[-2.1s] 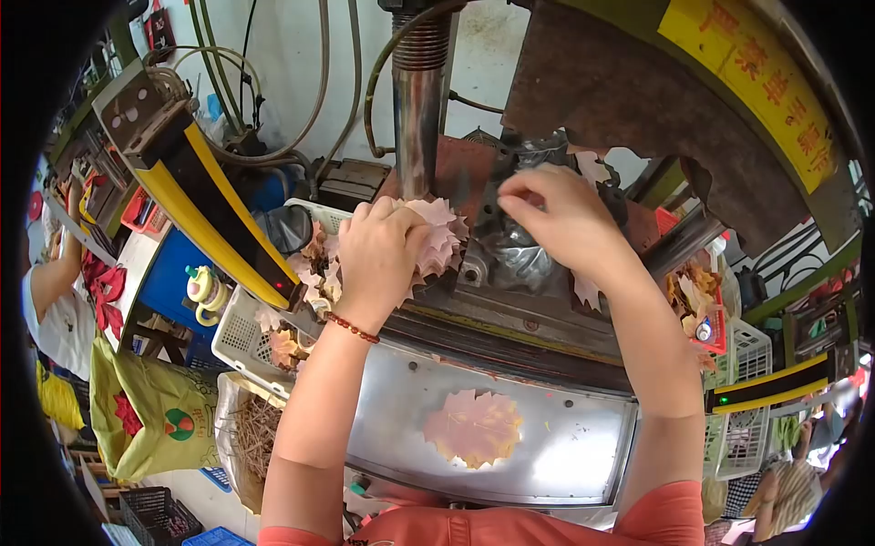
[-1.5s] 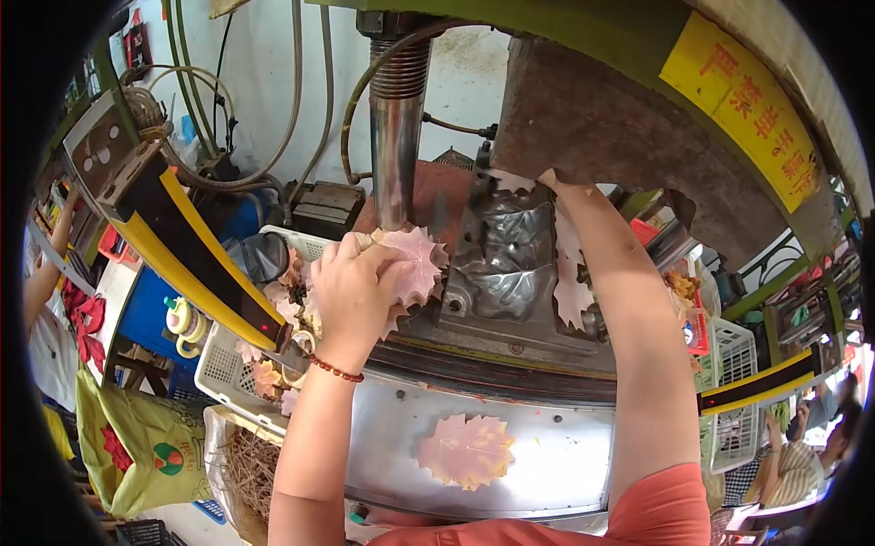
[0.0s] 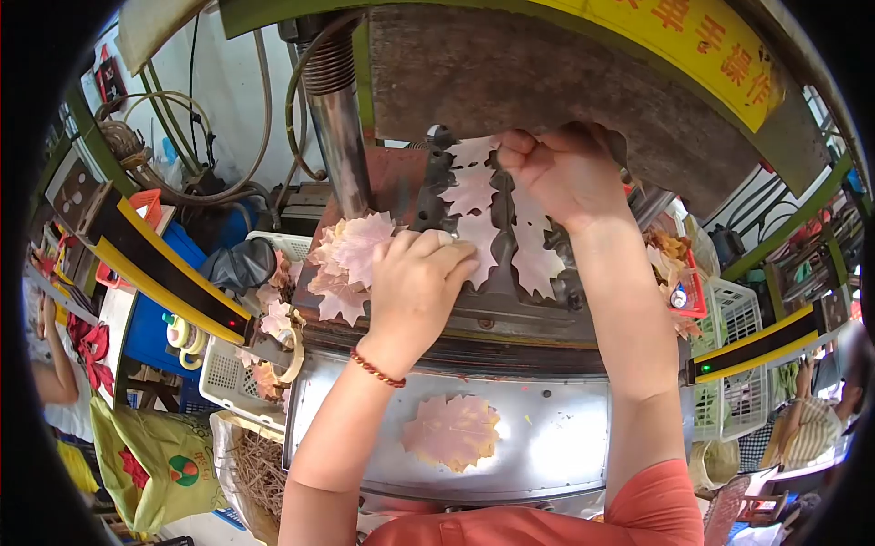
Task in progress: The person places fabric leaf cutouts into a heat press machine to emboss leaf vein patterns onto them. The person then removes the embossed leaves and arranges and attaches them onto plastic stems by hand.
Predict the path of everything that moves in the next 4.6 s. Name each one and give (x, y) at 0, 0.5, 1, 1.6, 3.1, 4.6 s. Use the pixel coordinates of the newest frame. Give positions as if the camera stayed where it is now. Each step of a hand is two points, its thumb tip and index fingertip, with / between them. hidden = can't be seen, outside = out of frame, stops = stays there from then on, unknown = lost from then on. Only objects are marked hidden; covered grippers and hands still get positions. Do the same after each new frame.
pink maple leaf sprig: hidden (558, 181) (634, 360) (448, 467) (461, 461) (439, 504)
left hand: (470, 265)/(469, 252) (534, 127)/(537, 132) (623, 439)/(624, 434) (409, 489)/(405, 486) (399, 489)/(396, 473) (441, 453)/(448, 444)
right hand: (534, 151)/(513, 134) (541, 203)/(531, 173) (484, 238)/(491, 213) (594, 418)/(595, 415) (519, 483)/(531, 469) (455, 508)/(459, 499)

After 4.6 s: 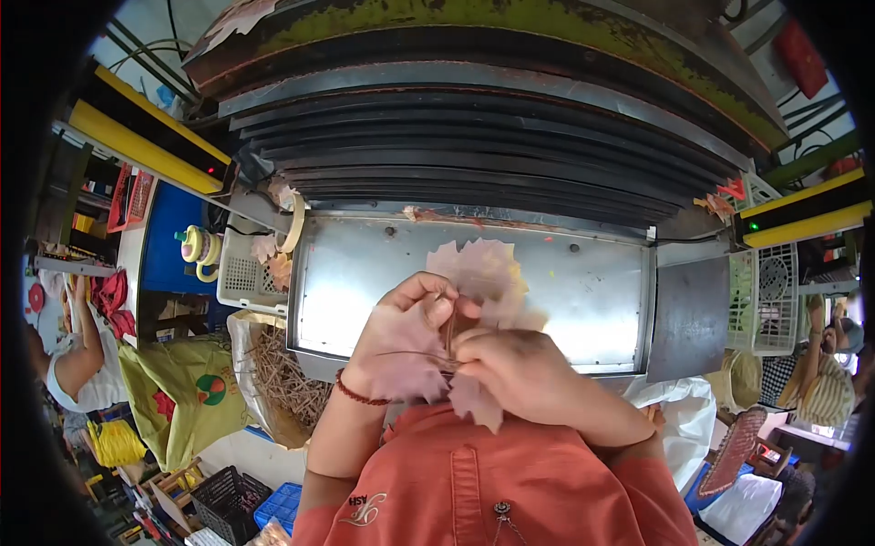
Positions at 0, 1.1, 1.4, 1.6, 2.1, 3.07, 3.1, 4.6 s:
pink maple leaf sprig: (437, 362) (529, 373) (728, 309) (689, 306) stops
left hand: (445, 298)/(455, 289) (229, 297)/(233, 283) (240, 323)/(248, 308) (250, 339)/(251, 320) (245, 356)/(238, 346) (461, 266)/(445, 268) (463, 267)/(448, 268) (434, 230)/(435, 231)
right hand: (463, 373)/(467, 360) (576, 393)/(576, 382) (724, 315)/(724, 313) (703, 301)/(719, 302) (508, 289)/(529, 254) (521, 268)/(516, 254) (510, 269)/(504, 255) (577, 17)/outside

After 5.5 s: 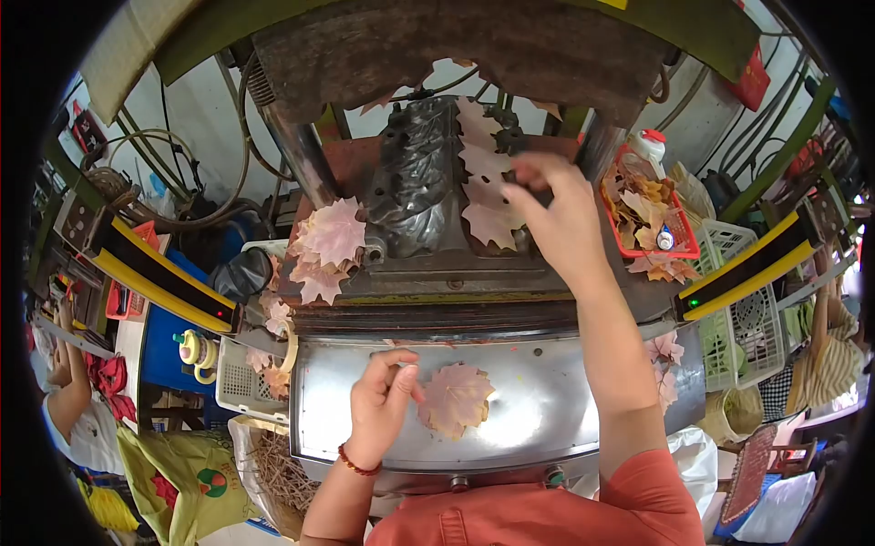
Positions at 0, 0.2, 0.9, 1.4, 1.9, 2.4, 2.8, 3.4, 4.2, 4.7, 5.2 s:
small pink fabric leaf: hidden (330, 232) (341, 195) (414, 126) (417, 125) stops
pink fabric maple leaf: hidden hidden hidden (340, 232) (383, 135) (419, 132) (424, 156) (418, 160) stops
large pink fabric leaf: hidden hidden hidden hidden hidden hidden hidden (337, 238) (419, 216) stops
left hand: (412, 368)/(413, 358) (344, 289)/(344, 288) (331, 212)/(325, 202) (326, 226)/(320, 223) (348, 218)/(344, 201) (359, 230)/(358, 218) (353, 240)/(358, 228) (316, 241)/(311, 227) (371, 231)/(362, 220) (398, 217)/(396, 203) (448, 77)/(456, 97)
right hand: (508, 195)/(519, 170) (496, 210)/(503, 190) (340, 173)/(361, 177) (389, 106)/(399, 81) (380, 106)/(399, 93) (423, 111)/(441, 112) (422, 131)/(437, 127) (412, 137)/(419, 133) (411, 148)/(431, 116) (460, 100)/(455, 88) (460, 137)/(448, 125)

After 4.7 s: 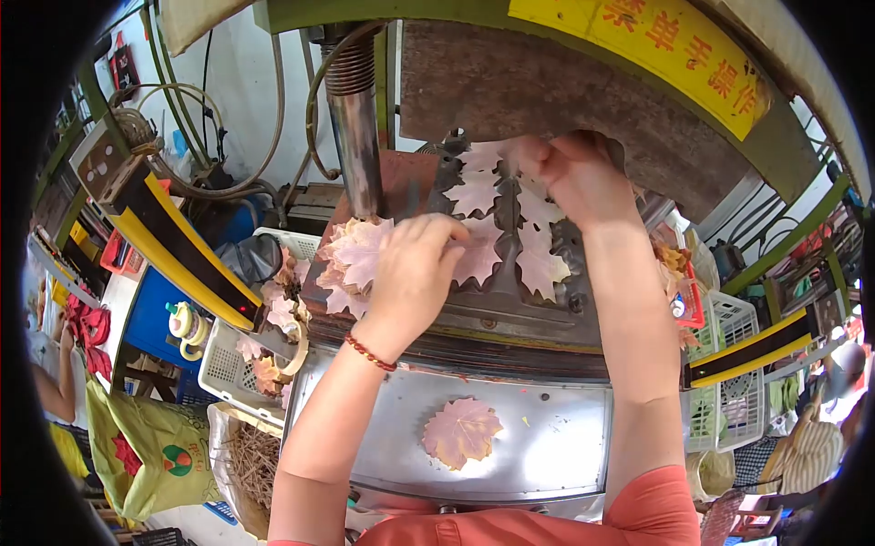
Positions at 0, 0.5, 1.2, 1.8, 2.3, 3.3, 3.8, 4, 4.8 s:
pink maple leaf sprig: hidden (544, 182) (462, 462) (452, 470) (447, 472) (491, 470) (477, 448) (477, 455) (479, 441)
left hand: (457, 250)/(459, 236) (542, 127)/(541, 147) (409, 488)/(411, 491) (385, 478)/(387, 477) (386, 479)/(386, 476) (453, 496)/(454, 481) (466, 472)/(466, 456) (467, 485)/(468, 470) (416, 422)/(425, 420)
right hand: (539, 149)/(533, 134) (533, 185)/(522, 169) (542, 426)/(544, 393) (525, 491)/(531, 481) (525, 490)/(529, 481) (526, 476)/(533, 469) (476, 467)/(483, 455) (504, 468)/(498, 457) (490, 484)/(496, 474)

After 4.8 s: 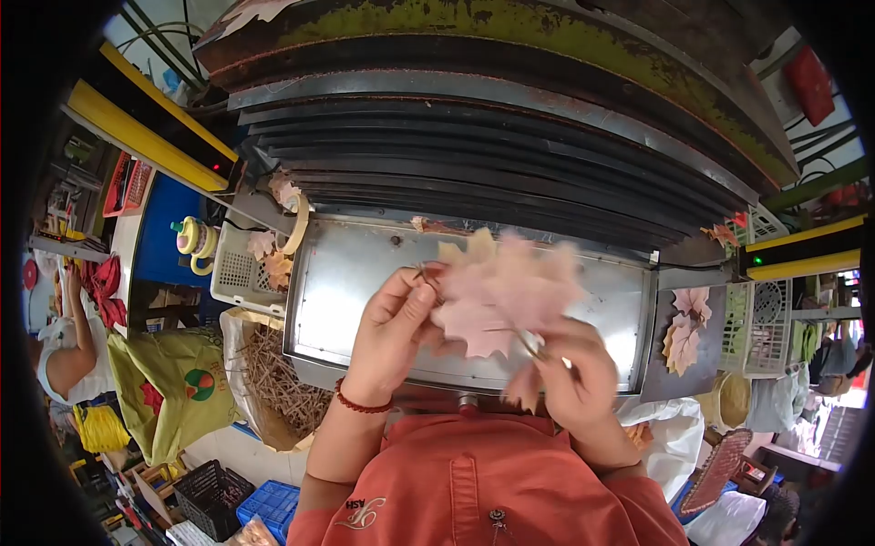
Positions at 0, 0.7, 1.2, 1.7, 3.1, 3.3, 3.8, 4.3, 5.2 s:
pink maple leaf sprig: (503, 300) (472, 368) (726, 327) (700, 308) (710, 315) stops
small pink fabric leaf: hidden hidden hidden hidden (528, 300) (526, 290) (566, 214) (554, 22) (558, 14)
pink fabric maple leaf: hidden hidden hidden hidden hidden hidden (487, 287) (469, 259) (563, 46)
left hand: (425, 283)/(436, 282) (441, 314)/(449, 305) (246, 284)/(250, 255) (226, 356)/(232, 365) (505, 299)/(508, 256) (501, 280)/(503, 242) (487, 279)/(495, 244) (460, 254)/(479, 240) (474, 249)/(480, 229)
right hand: (516, 368)/(523, 354) (479, 373)/(480, 360) (728, 346)/(721, 349) (680, 313)/(688, 303) (552, 279)/(540, 267) (555, 278)/(550, 270) (611, 190)/(604, 184) (556, 10)/outside (577, 110)/(595, 67)

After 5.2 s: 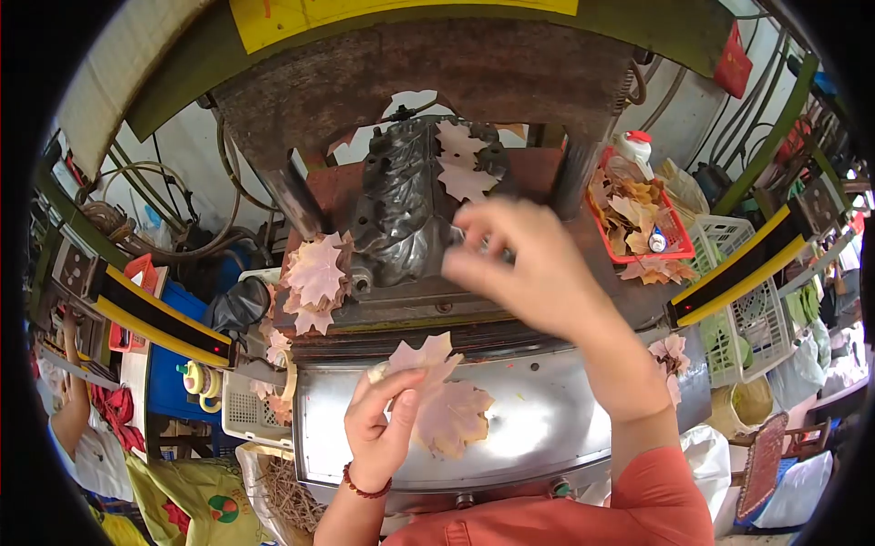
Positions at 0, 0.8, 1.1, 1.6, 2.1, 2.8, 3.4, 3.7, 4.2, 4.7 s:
pink maple leaf sprig: hidden hidden hidden hidden hidden hidden hidden (348, 174) (404, 147) (472, 238)
large pink and yellow fabric leaf: (421, 366) (470, 239) (469, 240) (467, 243) (467, 243) (467, 243) (467, 243) (467, 243) (467, 243) hidden
small pink fabric leaf: (316, 269) (316, 269) (322, 268) (357, 183) (369, 171) (389, 152) (389, 152) hidden hidden hidden
pink fabric maple leaf: hidden hidden hidden (325, 268) (323, 257) (405, 183) (396, 192) (396, 192) hidden hidden
large pink fabric leaf: hidden hidden hidden hidden hidden (320, 267) (400, 243) (400, 243) (400, 243) hidden
left hand: (413, 392)/(415, 376) (334, 333)/(337, 321) (315, 271)/(307, 262) (309, 265)/(301, 252) (301, 259)/(296, 251) (316, 272)/(312, 267) (316, 270)/(312, 265) (318, 252)/(316, 240) (360, 101)/(379, 99) (403, 215)/(398, 250)
right hand: (456, 273)/(466, 223) (479, 220)/(484, 197) (409, 237)/(409, 218) (373, 156)/(379, 151) (326, 210)/(366, 200) (389, 134)/(404, 131) (392, 134)/(390, 135) (363, 138)/(363, 150) (422, 178)/(421, 185) (418, 194)/(415, 171)

